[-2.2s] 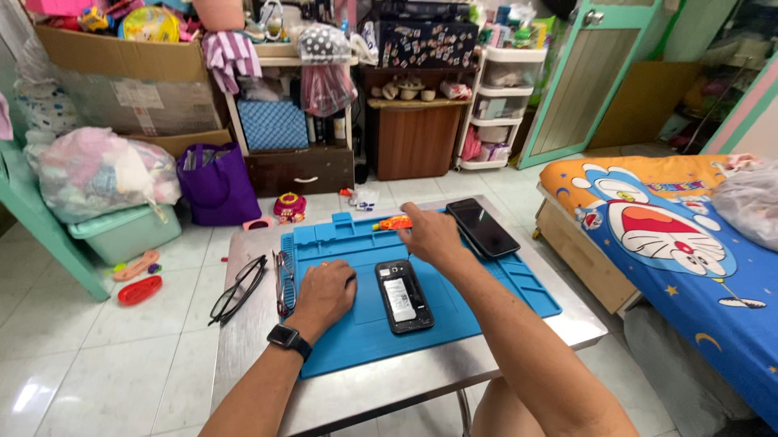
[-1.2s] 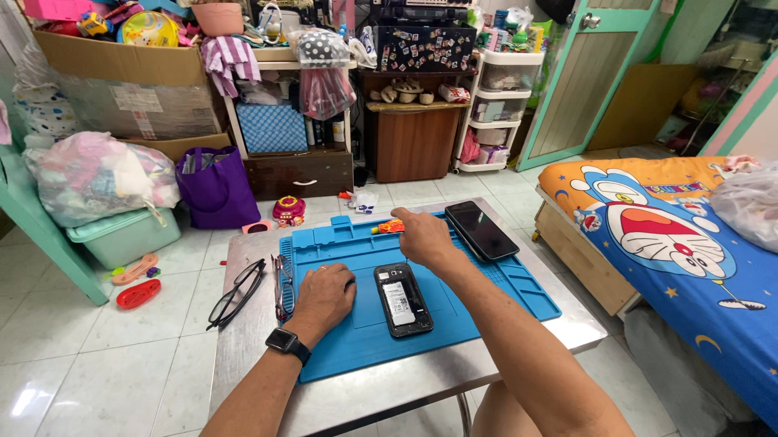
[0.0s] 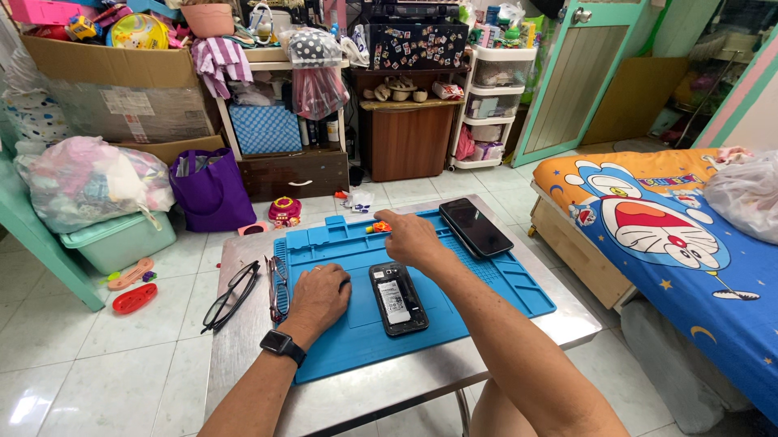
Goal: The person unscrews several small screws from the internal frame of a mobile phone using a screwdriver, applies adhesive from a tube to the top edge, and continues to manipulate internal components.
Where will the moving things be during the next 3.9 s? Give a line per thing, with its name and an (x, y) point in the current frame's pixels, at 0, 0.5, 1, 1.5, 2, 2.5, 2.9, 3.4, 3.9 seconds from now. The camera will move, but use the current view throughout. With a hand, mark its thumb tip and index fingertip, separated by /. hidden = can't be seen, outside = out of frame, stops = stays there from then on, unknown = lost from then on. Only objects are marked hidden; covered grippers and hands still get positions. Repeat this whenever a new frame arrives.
right hand: (390, 237)/(380, 219) (395, 235)/(381, 218) (401, 231)/(392, 212) (397, 233)/(386, 212) (395, 229)/(389, 214) (394, 231)/(385, 216) (401, 234)/(389, 218) (393, 241)/(399, 217) (401, 229)/(395, 221)

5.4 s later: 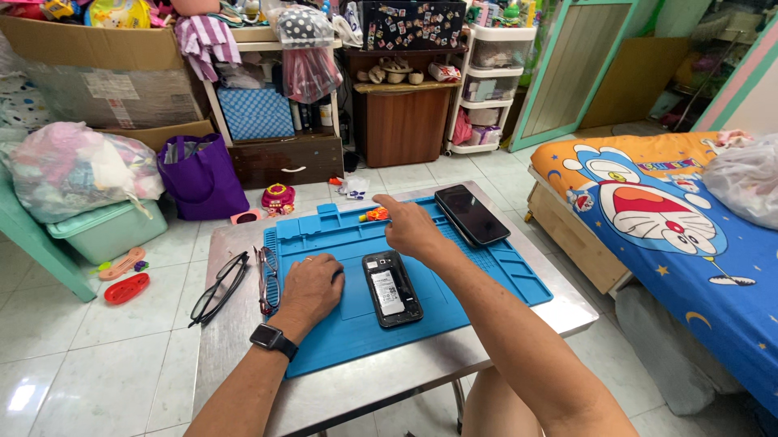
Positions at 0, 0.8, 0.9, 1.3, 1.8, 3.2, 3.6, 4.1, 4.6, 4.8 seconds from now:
small precision screwdriver: hidden (393, 248) (395, 242) (395, 228) (396, 225) (394, 233) stops

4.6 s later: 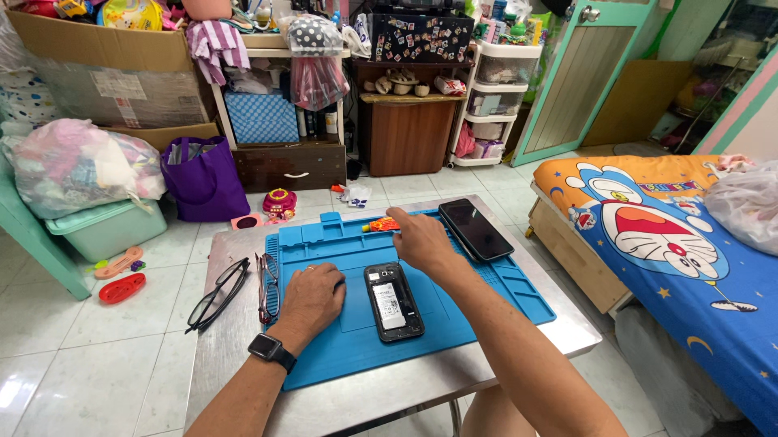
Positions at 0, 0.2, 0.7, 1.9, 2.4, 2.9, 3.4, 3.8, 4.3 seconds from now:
small precision screwdriver: (399, 250) (399, 250) (399, 249) (399, 244) (402, 237) stops

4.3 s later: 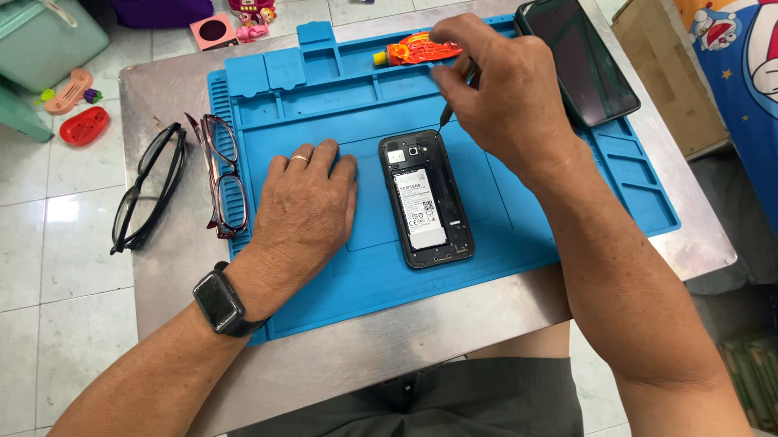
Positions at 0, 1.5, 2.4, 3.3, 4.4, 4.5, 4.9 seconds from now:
right hand: (434, 69)/(429, 37) (439, 77)/(417, 17) (432, 89)/(417, 24) (435, 87)/(424, 9) (443, 95)/(410, 28) (443, 89)/(419, 26) (455, 45)/(448, 12)

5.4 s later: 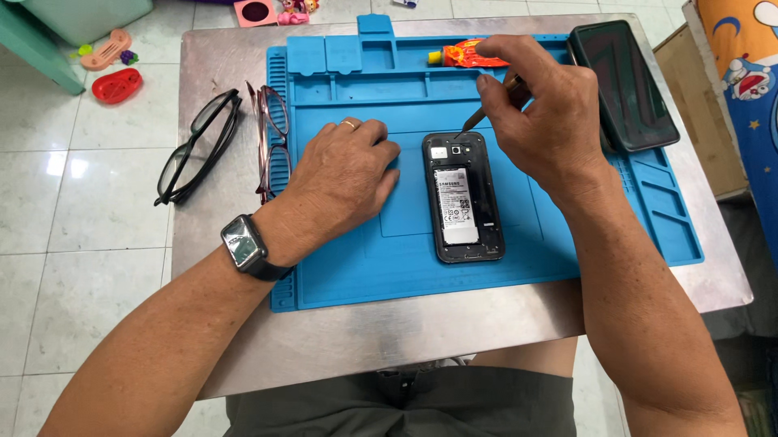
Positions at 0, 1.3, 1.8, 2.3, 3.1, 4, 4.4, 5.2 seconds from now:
small precision screwdriver: (489, 106) (469, 104) (469, 101) (478, 101) (472, 108) (471, 106) (473, 106) (458, 130)
right hand: (483, 77)/(479, 50) (449, 81)/(444, 48) (470, 108)/(434, 46) (457, 88)/(462, 33) (465, 89)/(447, 37) (450, 82)/(453, 40) (460, 73)/(457, 48) (442, 103)/(436, 82)

